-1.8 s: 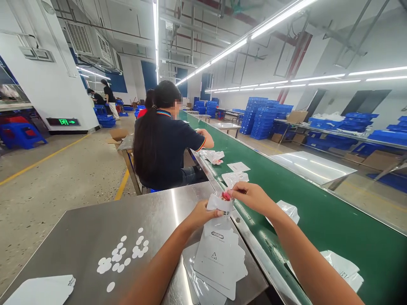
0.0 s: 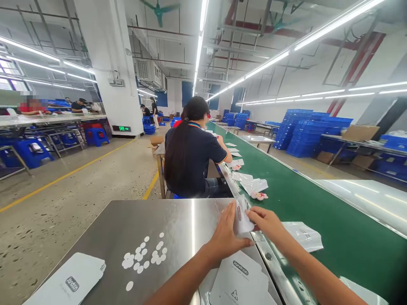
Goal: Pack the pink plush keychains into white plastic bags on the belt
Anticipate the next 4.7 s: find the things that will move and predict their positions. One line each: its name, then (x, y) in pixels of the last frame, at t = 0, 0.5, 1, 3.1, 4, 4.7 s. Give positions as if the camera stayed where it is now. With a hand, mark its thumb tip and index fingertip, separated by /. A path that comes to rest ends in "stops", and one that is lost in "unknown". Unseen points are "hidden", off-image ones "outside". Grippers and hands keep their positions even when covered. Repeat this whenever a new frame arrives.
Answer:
white plastic bag: (243, 218) (252, 237) (251, 223) hidden hidden hidden
pink plush keychain: (259, 196) (269, 215) (253, 197) hidden hidden hidden
white plastic bag: (238, 281) (238, 281) (238, 281) (238, 281) (241, 238) (253, 231)
pink plush keychain: hidden (243, 173) (243, 173) (243, 173) (265, 214) (251, 206)
left hand: (251, 242)/(234, 203) (242, 224)/(243, 232) (244, 230)/(239, 226) unknown
right hand: (247, 209)/(248, 219) (267, 202)/(264, 210) (259, 192)/(258, 198) (252, 208)/(254, 208) (259, 202)/(258, 211) (265, 197)/(261, 202)

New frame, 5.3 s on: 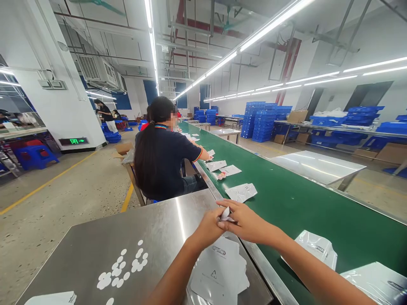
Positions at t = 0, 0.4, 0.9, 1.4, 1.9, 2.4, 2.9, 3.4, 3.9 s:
white plastic bag: (225, 215) (263, 213) (298, 233) (298, 233) (298, 233) (298, 233) (298, 233) (298, 233) hidden
white plastic bag: (230, 170) (230, 170) (235, 172) (228, 169) (230, 204) (218, 212) (218, 210) (222, 212) (220, 209)
pink plush keychain: (221, 176) (221, 176) (221, 176) (221, 176) (236, 189) (247, 198) (231, 188) (227, 196) hidden
left hand: (233, 222)/(233, 218) (211, 202)/(212, 198) (207, 207)/(209, 205) (211, 206)/(210, 200) (219, 204)/(221, 201) (213, 205)/(218, 208) (223, 216)/(220, 214) (224, 221)/(222, 217) (226, 220)/(225, 213)
right hand: (224, 219)/(226, 228) (262, 199)/(268, 206) (235, 182)/(237, 179) (237, 175)/(238, 178) (225, 196)/(224, 189) (240, 184)/(239, 191) (234, 180)/(235, 186) (232, 184)/(233, 192) (222, 212)/(220, 215)

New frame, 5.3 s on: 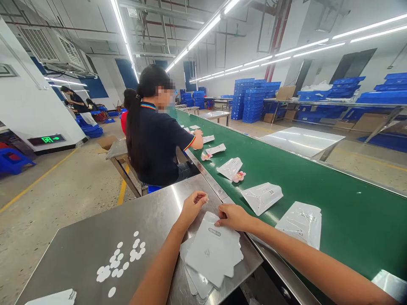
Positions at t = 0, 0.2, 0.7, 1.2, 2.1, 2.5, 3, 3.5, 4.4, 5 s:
white plastic bag: (211, 247) (212, 243) (212, 214) (213, 204) (272, 221) (324, 237) (324, 237) (324, 237) hidden hidden
pink plush keychain: (238, 177) (238, 177) (245, 187) (222, 179) hidden hidden hidden hidden hidden hidden
white plastic bag: hidden hidden (207, 260) (207, 260) (207, 261) (215, 249) (215, 217) (216, 206) (269, 211) (373, 284)
pink plush keychain: (205, 157) (205, 157) (205, 157) (205, 157) (205, 157) (205, 157) (205, 157) (224, 180) hidden hidden
white plastic bag: hidden hidden hidden hidden hidden hidden (215, 249) (215, 249) (222, 247) (220, 228)
left hand: (206, 197)/(207, 196) (208, 198)/(209, 195) (212, 203)/(218, 205) (220, 208)/(217, 203) (216, 228)/(212, 218) (214, 222)/(212, 223) (210, 203)/(215, 205) (221, 212)/(217, 208) (224, 220)/(219, 208) (220, 209)/(219, 202)
right hand: (218, 224)/(222, 217) (219, 216)/(221, 217) (240, 174)/(240, 180) (232, 166)/(232, 174) unknown

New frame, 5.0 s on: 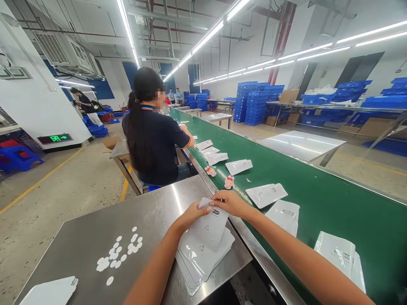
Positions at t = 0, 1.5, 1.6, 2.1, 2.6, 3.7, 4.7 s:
white plastic bag: (211, 225) (227, 224) (243, 208) (295, 226) (295, 226) (295, 226) hidden
white plastic bag: (207, 252) (207, 252) (207, 252) (209, 240) (211, 223) (235, 222) (281, 209)
pink plush keychain: (211, 171) (211, 171) (211, 171) (211, 171) (237, 204) hidden hidden
left hand: (214, 208)/(214, 201) (217, 201)/(218, 199) (212, 203)/(212, 200) (211, 212)/(212, 211) (213, 212)/(216, 215) (240, 223)/(241, 217) (227, 266)/(227, 232)
right hand: (211, 200)/(213, 205) (234, 209)/(236, 213) (251, 195)/(253, 201) (239, 204)/(236, 197) (230, 194)/(230, 197) (233, 222)/(237, 228) (236, 193)/(239, 188)

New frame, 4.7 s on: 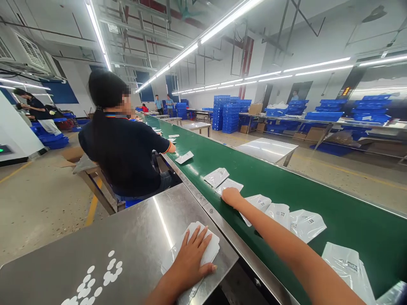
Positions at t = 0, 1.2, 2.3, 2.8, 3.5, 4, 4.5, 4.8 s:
left hand: (215, 269)/(213, 236) outside unknown
right hand: (219, 196)/(222, 192) (195, 232)/(195, 219) unknown

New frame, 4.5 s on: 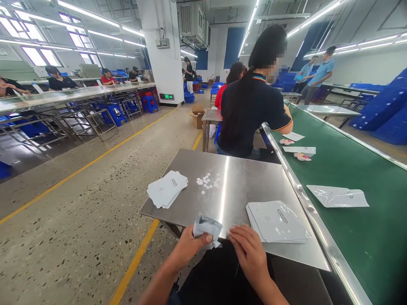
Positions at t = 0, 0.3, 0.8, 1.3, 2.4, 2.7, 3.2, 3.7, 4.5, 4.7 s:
white plastic bag: (207, 229) (218, 237) (246, 225) (280, 230) (280, 222) stops
white plastic bag: (167, 188) (167, 188) (167, 188) (165, 184) (171, 238) (170, 233) (224, 244) (276, 252) (370, 263) (385, 273)
pink plush keychain: (303, 157) (303, 157) (303, 157) (303, 157) (303, 157) (303, 157) (303, 157) (303, 157) (371, 241) outside
left hand: (213, 235)/(210, 234) (225, 248)/(220, 243) (208, 218)/(208, 201) (171, 194)/(172, 187) (170, 225)/(178, 227) (166, 224)/(175, 222) (228, 251)/(224, 246) (272, 265)/(265, 258) (380, 275)/(357, 266) (393, 286)/(370, 273)
right hand: (236, 239)/(229, 234) (228, 232)/(225, 233) (263, 219)/(260, 219) (284, 199)/(287, 192) (191, 209)/(194, 195) (205, 234)/(198, 220) (245, 232)/(243, 227) (299, 255)/(287, 252) (381, 239)/(384, 250) outside

